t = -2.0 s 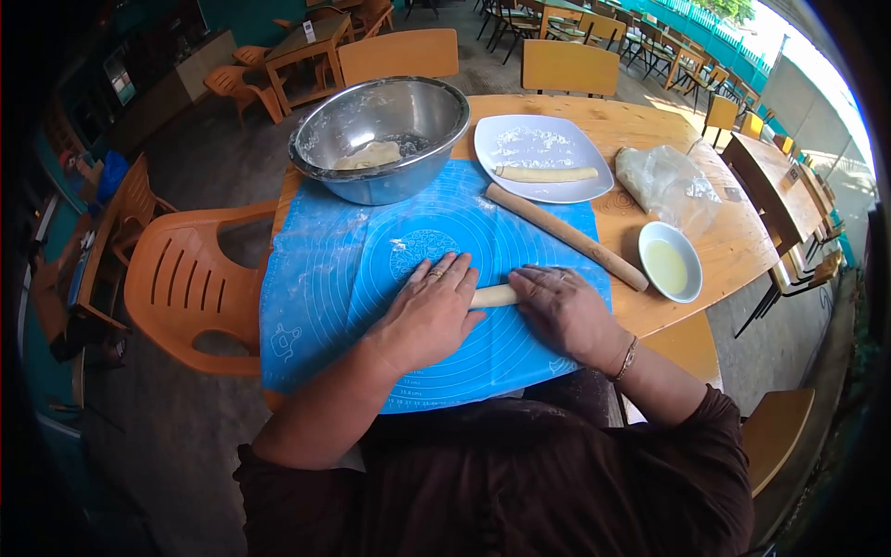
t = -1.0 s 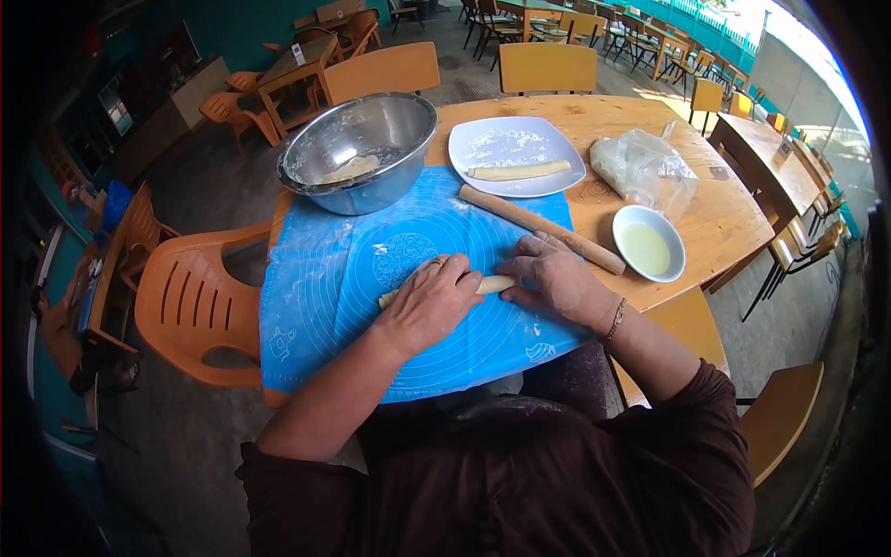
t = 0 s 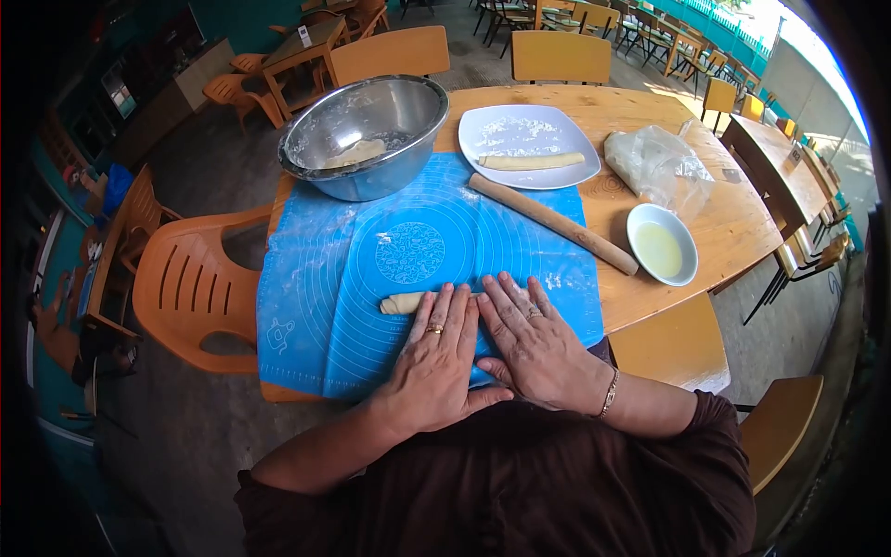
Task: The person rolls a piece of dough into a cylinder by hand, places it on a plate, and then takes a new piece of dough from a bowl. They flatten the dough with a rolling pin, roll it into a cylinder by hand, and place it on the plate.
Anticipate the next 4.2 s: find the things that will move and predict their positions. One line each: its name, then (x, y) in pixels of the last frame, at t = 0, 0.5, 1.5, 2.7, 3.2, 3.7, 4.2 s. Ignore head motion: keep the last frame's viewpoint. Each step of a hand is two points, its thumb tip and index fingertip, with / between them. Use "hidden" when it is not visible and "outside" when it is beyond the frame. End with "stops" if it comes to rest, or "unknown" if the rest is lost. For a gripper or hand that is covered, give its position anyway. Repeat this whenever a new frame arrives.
rolled dough cylinder: (459, 302) (462, 294) (456, 293) (449, 274) (470, 280) (462, 282) (469, 283)
left hand: (511, 388)/(473, 295) (513, 380)/(471, 283) (471, 379)/(438, 289) (412, 286)/(420, 262) (475, 315)/(465, 258) (459, 308)/(456, 287) outside
right hand: (482, 364)/(487, 294) (487, 349)/(492, 280) (488, 350)/(483, 290) (529, 258)/(515, 239) (503, 310)/(499, 265) (512, 301)/(507, 262) (552, 296)/(549, 261)

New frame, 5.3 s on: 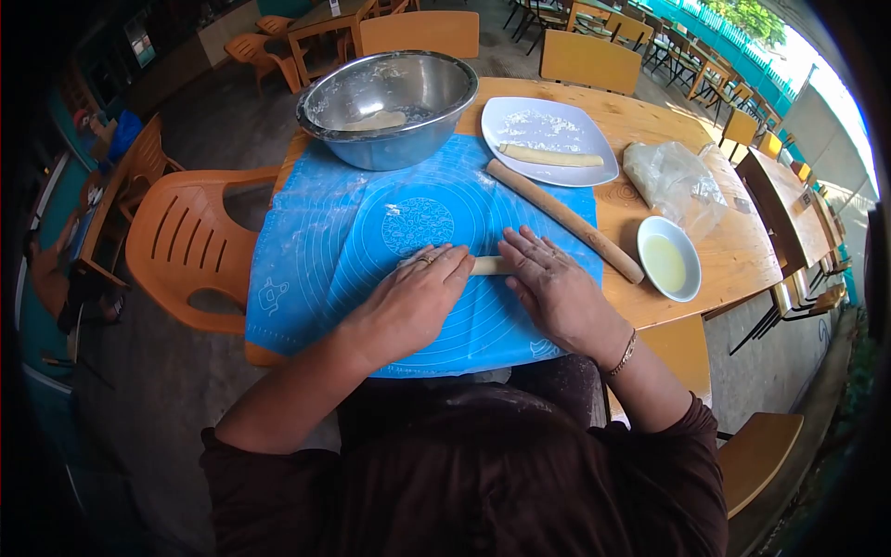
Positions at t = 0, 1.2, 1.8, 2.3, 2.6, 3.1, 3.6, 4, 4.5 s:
rolled dough cylinder: (473, 266) (460, 249) (453, 261) (445, 255) (451, 240) (459, 252) (460, 289) (461, 285) (464, 280)
left hand: (450, 283)/(467, 252) (361, 151)/(398, 174) (353, 163)/(390, 183) (351, 167)/(383, 183) (371, 175)/(396, 181) (476, 259)/(441, 212) (464, 278)/(428, 200) (480, 293)/(443, 236) (477, 242)/(432, 194)
right hand: (516, 284)/(504, 246) (384, 281)/(407, 216) (382, 330)/(401, 241) (377, 308)/(399, 226) (380, 257)/(405, 190) (460, 267)/(477, 205) (520, 274)/(521, 210) (462, 291)/(467, 230) (454, 231)/(475, 185)

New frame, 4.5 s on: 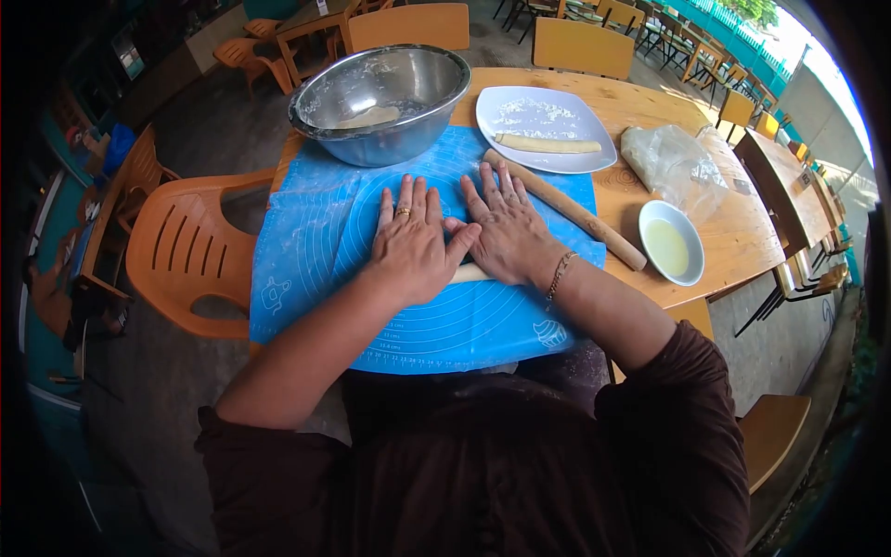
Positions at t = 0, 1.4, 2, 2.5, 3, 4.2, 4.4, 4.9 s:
rolled dough cylinder: (466, 273) (465, 209) stops
white square plate: (546, 130) (546, 130) (546, 130) (546, 130) (542, 130) (593, 114) (607, 119) (611, 130)
blue silicone baking mat: (425, 246) (425, 246) (428, 244) (426, 247) (446, 248) stops
rolled dough cylinder: (547, 145) (547, 145) (547, 145) (547, 145) (547, 145) (593, 136) (608, 141) (611, 155)
left hand: (478, 234)/(430, 187) (410, 252)/(389, 205) (443, 304)/(406, 235) (437, 336)/(400, 261) (481, 178)/(464, 184) (550, 130)/(556, 115) (568, 128)/(570, 115) (557, 114)/(553, 109)
right hand: (453, 223)/(473, 177) (581, 279)/(600, 262) (602, 277)/(600, 270) (599, 290)/(606, 277) (599, 149)/(601, 151) (673, 125)/(665, 128) (687, 134)/(678, 135) (693, 141)/(684, 142)

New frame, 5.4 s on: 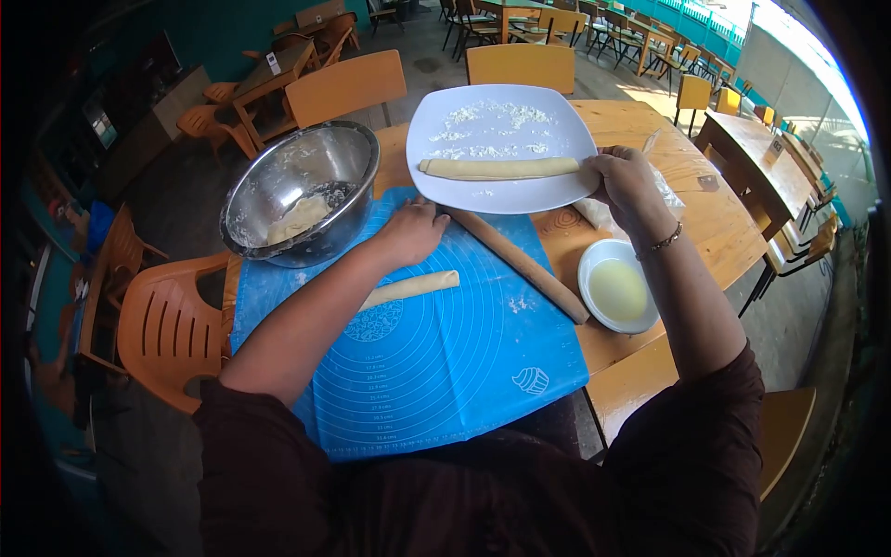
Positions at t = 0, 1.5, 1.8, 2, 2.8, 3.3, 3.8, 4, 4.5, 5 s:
rolled dough cylinder: (397, 290) (397, 290) (397, 290) (397, 290) (392, 288) (375, 299) (360, 307) (373, 304) (372, 367) (395, 393)
white square plate: (503, 149) (464, 190) stops
wooden rolling pin: (515, 258) (443, 359) (426, 324) (543, 285) (527, 301) (519, 313) stops
rolled dough cylinder: (498, 168) (459, 211) stops
left hand: (438, 212)/(433, 200) (378, 357)/(393, 337) (393, 323)/(403, 291) (384, 308)/(381, 269) (374, 306)/(375, 280) (351, 323)/(352, 303) (339, 289)/(341, 273) (382, 316)/(358, 276) (370, 406)/(352, 337) (433, 443)/(395, 368)
right hand: (589, 158)/(581, 159) (479, 218)/(499, 226) (474, 352)/(465, 325) (555, 334)/(550, 291) (516, 306)/(535, 266) (431, 286)/(418, 278) (378, 291)/(369, 259) (381, 319)/(383, 266) (418, 391)/(415, 318) (431, 441)/(411, 377)

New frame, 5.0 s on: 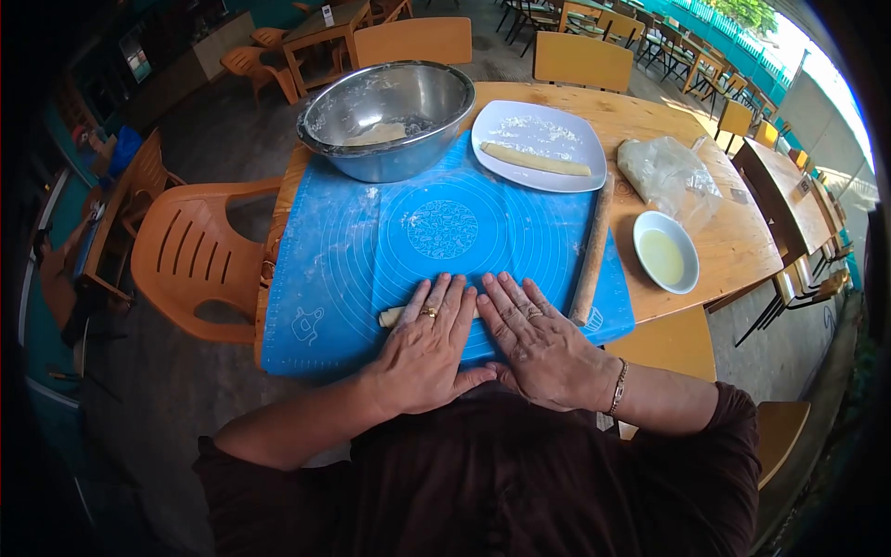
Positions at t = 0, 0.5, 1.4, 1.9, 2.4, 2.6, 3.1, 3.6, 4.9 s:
rolled dough cylinder: (462, 311) (463, 300) (453, 319) (455, 236) (459, 253) (461, 260) (466, 276) (472, 285) (456, 329)
left hand: (491, 367)/(464, 287) (474, 330)/(446, 266) (430, 294)/(426, 267) (423, 252)/(426, 235) (474, 200)/(450, 181) (489, 254)/(458, 203) (480, 354)/(452, 261) (503, 340)/(478, 256) (413, 339)/(413, 323)
right hand: (490, 364)/(485, 293) (485, 327)/(479, 269) (495, 312)/(486, 285) (507, 234)/(495, 217) (449, 223)/(456, 178) (464, 252)/(466, 199) (495, 345)/(497, 276) (497, 312)/(506, 245) (513, 321)/(502, 302)

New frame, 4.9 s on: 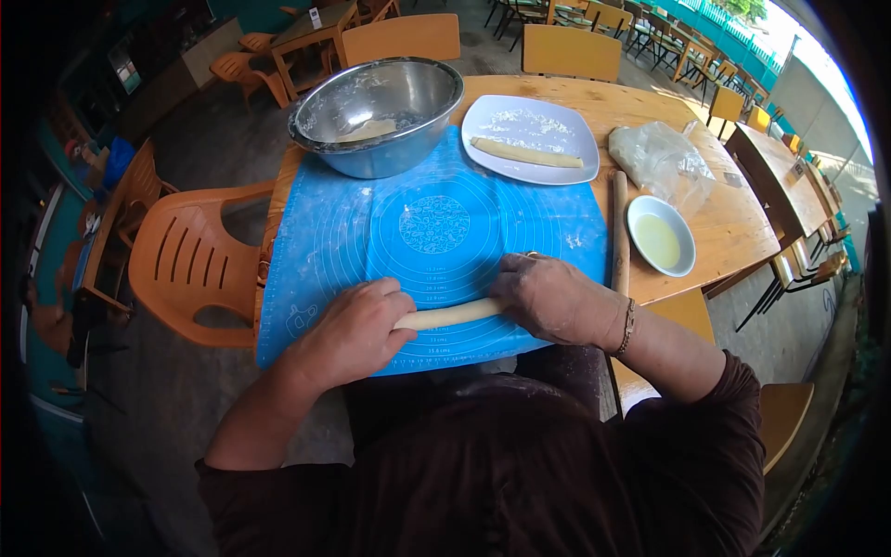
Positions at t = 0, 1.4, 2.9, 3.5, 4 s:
rolled dough cylinder: (451, 315) (483, 262) (530, 133) (525, 140) (529, 140)
left hand: (410, 331)/(410, 316) (505, 287)/(466, 220) (495, 124)/(503, 119) (485, 129)/(495, 131) (477, 126)/(481, 128)
right hand: (510, 310)/(498, 291) (500, 282)/(505, 225) (568, 144)/(563, 135) (566, 150)/(557, 146) (581, 157)/(571, 146)

